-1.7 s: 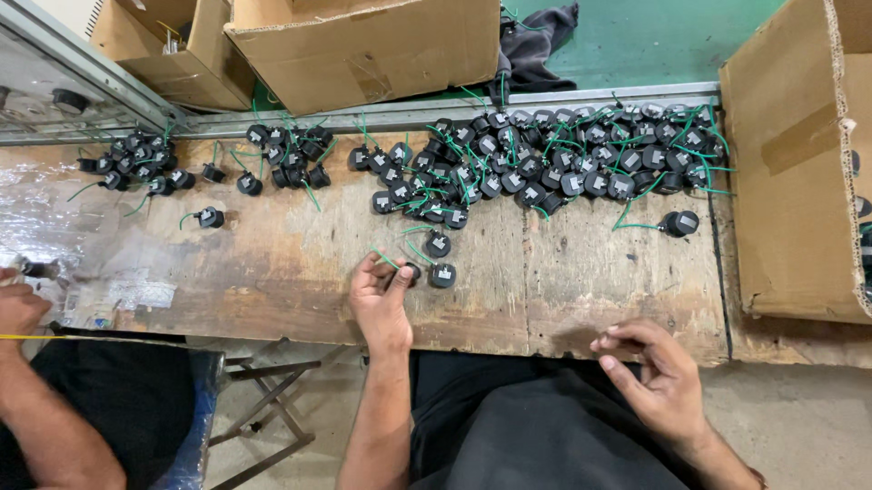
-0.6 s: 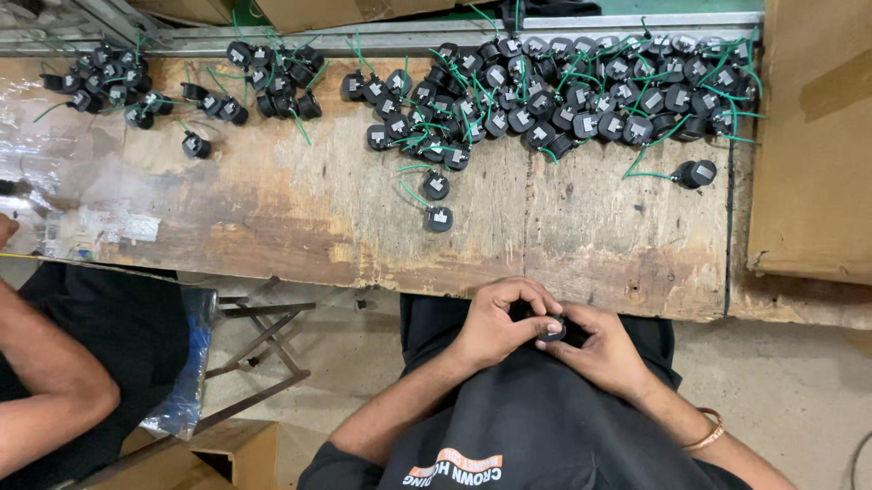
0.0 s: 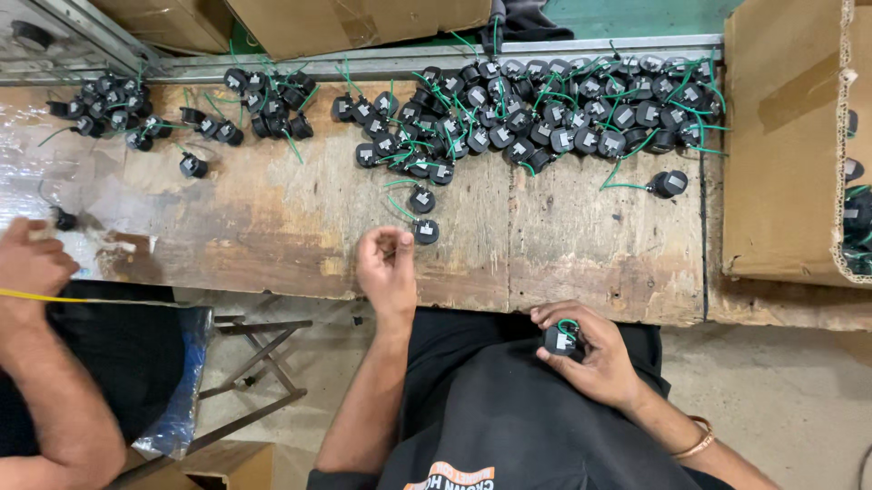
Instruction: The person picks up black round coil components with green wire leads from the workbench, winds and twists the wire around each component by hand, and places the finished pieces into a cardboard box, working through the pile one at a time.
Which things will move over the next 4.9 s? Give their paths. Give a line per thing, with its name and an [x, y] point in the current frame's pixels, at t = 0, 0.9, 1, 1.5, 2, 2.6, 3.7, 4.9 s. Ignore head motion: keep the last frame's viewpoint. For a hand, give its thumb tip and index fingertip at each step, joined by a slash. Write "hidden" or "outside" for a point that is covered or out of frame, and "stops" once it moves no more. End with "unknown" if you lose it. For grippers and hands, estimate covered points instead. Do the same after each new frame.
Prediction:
black round coil with green wire: [561, 340] [555, 321] [545, 332] [547, 326] [564, 320] [553, 318] [569, 343] [568, 344]
black round coil with green wire: [425, 233] [540, 315] [532, 321] hidden hidden hidden hidden hidden
black round coil with green wire: [421, 201] [421, 201] [421, 201] [422, 200] [441, 232] [541, 313] hidden hidden
black round coil with green wire: [418, 166] [418, 166] [418, 166] [418, 166] [418, 166] [418, 166] [417, 170] [545, 326]
left hand: [414, 234]/[398, 228] [539, 326]/[528, 314] [541, 319]/[518, 312] [429, 190]/[412, 177] [439, 228]/[422, 203] [535, 316]/[540, 304] [428, 194]/[415, 168] [548, 299]/[552, 288]
right hand: [539, 351]/[543, 323] [537, 337]/[543, 306] [529, 340]/[536, 312] [533, 337]/[528, 306] [540, 325]/[537, 313] [534, 336]/[540, 309] [525, 352]/[552, 342] [529, 346]/[528, 313]

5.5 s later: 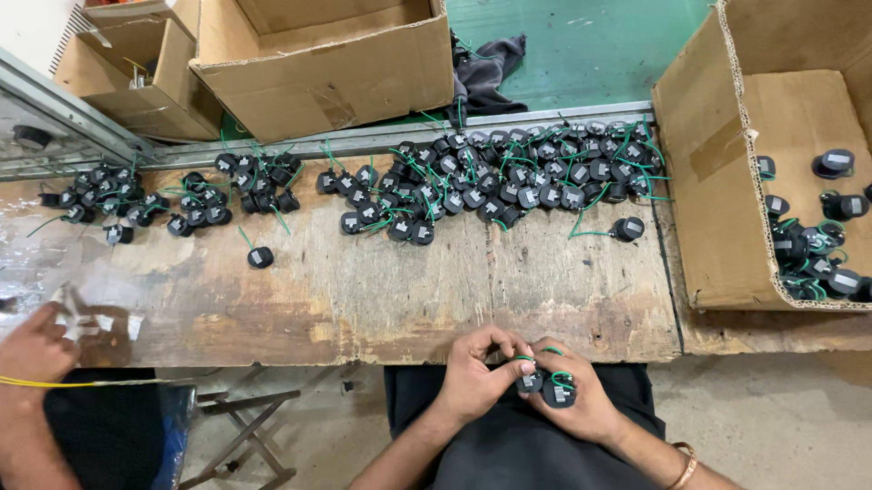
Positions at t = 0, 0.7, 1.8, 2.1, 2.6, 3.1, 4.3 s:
black round coil with green wire: [399, 230] [402, 228] [530, 352] [546, 345] [539, 368] [554, 367] [573, 364]
black round coil with green wire: [422, 233] [425, 231] [446, 272] stops
left hand: [532, 365]/[512, 357] [426, 270]/[418, 240] [521, 334]/[524, 326] [523, 345]/[521, 337] [519, 346]/[502, 332] [147, 388]/[69, 411] [366, 324]/[337, 288]

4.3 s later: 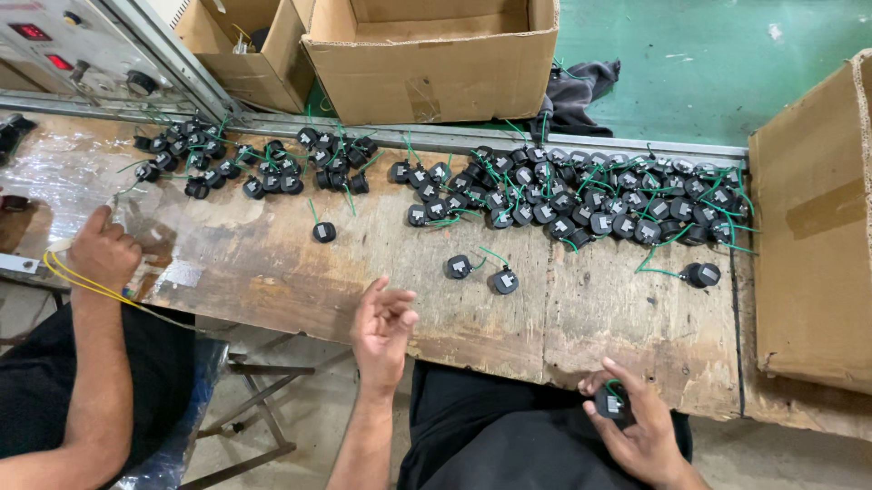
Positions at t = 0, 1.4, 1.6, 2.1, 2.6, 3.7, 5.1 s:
black round coil with green wire: [612, 402] [586, 395] [587, 390] [586, 392] [596, 396] [620, 431] [519, 389]
bunch of black coils with green wires: [187, 150] [187, 150] [187, 150] [187, 150] [187, 148] [221, 161] [464, 275]
left hand: [408, 317]/[385, 277] [487, 414]/[454, 356] [476, 472]/[480, 438] [334, 258]/[329, 246] [215, 138]/[152, 123] [243, 143]/[218, 119] [274, 135]/[248, 118]
right hand: [587, 406]/[604, 361] [568, 401]/[562, 374] [568, 399]/[563, 373] [572, 400]/[565, 381] [579, 403]/[574, 384] [599, 431]/[598, 418] [516, 405]/[499, 390]

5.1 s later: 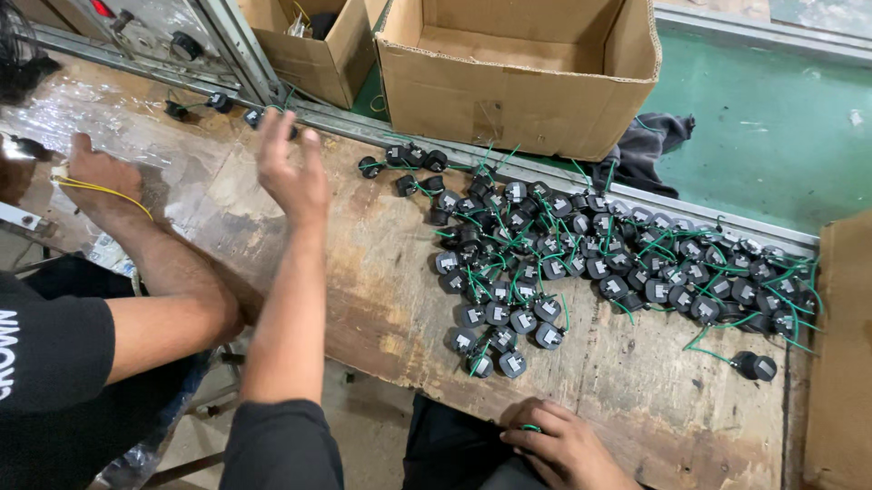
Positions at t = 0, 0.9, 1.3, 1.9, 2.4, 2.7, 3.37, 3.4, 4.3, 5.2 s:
black round coil with green wire: [529, 441] [527, 449] [528, 450] [525, 456] [524, 443] [520, 437] [564, 451] [563, 445] [557, 412] [562, 425]
cluster of black coils with green wires: [413, 173] [413, 173] [413, 173] [413, 173] [435, 180] [458, 207] [453, 224] [453, 224] hidden hidden
handful of black coils with green wires: [255, 117] [255, 122] [259, 121] [266, 125] [401, 170] [425, 221] [419, 279] [417, 279] [433, 267] [433, 267]
black round coil with green wire: hidden hidden hidden hidden hidden hidden hidden hidden [452, 370] [551, 424]
left hand: [317, 127]/[293, 105] [249, 88]/[163, 73] [270, 95]/[205, 72] [275, 90]/[246, 84] [425, 182]/[431, 142] [444, 236]/[439, 197] [432, 283]/[400, 250] [426, 283]/[395, 250] [442, 347]/[440, 344] [470, 373]/[459, 374]
right hand: [522, 457]/[508, 439] [520, 467]/[508, 449] [519, 464]/[508, 449] [525, 471]/[506, 457] [513, 461]/[505, 447] [517, 458]/[503, 436] [549, 463]/[540, 437] [547, 458]/[538, 432] [532, 431]/[532, 379] [533, 429]/[547, 407]

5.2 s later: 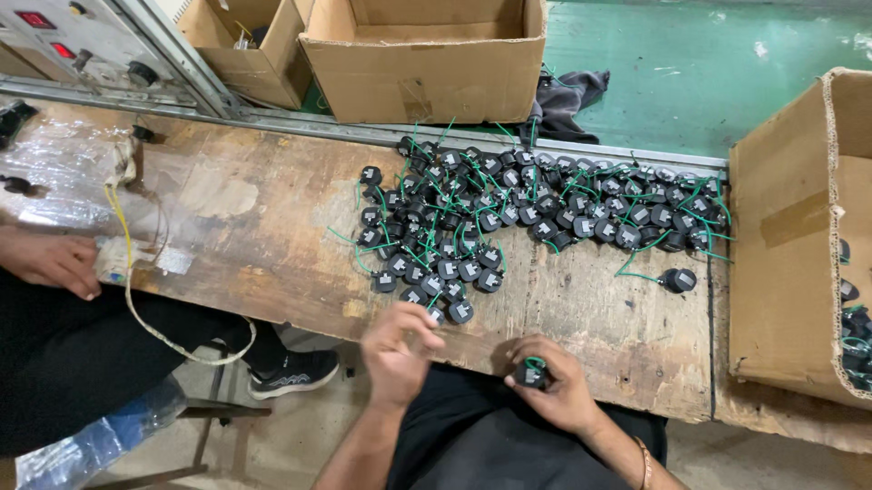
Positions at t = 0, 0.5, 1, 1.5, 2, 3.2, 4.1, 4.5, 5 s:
black round coil with green wire: [533, 373] [533, 367] [535, 362] hidden hidden [550, 378] [537, 357] [526, 365] [532, 357]
black round coil with green wire: [384, 282] [384, 282] [364, 282] [535, 375] [522, 381] [535, 369] [519, 347] [508, 350] [516, 343]
black round coil with green wire: hidden hidden hidden hidden hidden [411, 299] [411, 299] [410, 297] [383, 304]
left hand: [437, 334]/[426, 335] [372, 269]/[355, 249] [361, 277]/[345, 259] [535, 359]/[548, 350] [522, 370]/[505, 363] [528, 351]/[543, 345] [387, 309]/[377, 288] [423, 315]/[410, 290] [361, 270]/[363, 258]
right hand: [508, 381]/[516, 357] [512, 374]/[502, 364] [510, 374]/[508, 353] [508, 382]/[513, 336] [505, 392]/[510, 366] [501, 381]/[514, 338] [505, 370]/[496, 338] [495, 378]/[480, 342] [506, 368]/[491, 333]

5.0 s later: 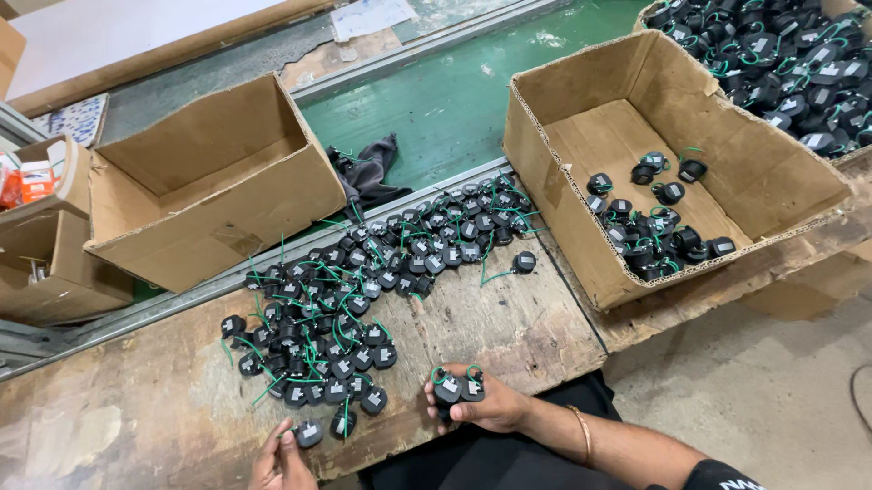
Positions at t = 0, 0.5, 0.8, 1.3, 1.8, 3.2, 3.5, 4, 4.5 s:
black round coil with green wire: [473, 388] [472, 383] [473, 386] [477, 361] [474, 366] [464, 391] [467, 408] [477, 389] hidden
black round coil with green wire: [447, 388] [448, 380] [449, 380] [455, 351] [451, 358] [444, 375] [448, 396] [458, 373] [478, 335]
black round coil with green wire: [309, 434] [438, 412] [433, 398] [444, 379] [439, 384] [425, 374] [426, 386] [430, 379] [451, 346]
black round coil with green wire: [343, 423] [343, 423] [343, 423] [343, 423] [336, 432] [425, 399] [418, 403] [429, 403] [467, 367]
left hand: [279, 411]/[276, 399] [420, 389]/[418, 381] [434, 407]/[422, 404] [334, 423]/[316, 419] [362, 423]/[331, 408] [420, 407]/[413, 393] [433, 399]/[416, 395] [406, 407]/[383, 395] [351, 422]/[355, 387]
right hand: [455, 414]/[430, 390] [451, 403]/[425, 371] [444, 412]/[430, 380] [462, 376]/[441, 354] [455, 386]/[437, 358] [435, 406]/[433, 369] [442, 415]/[434, 384] [443, 405]/[439, 365] [487, 340]/[459, 319]

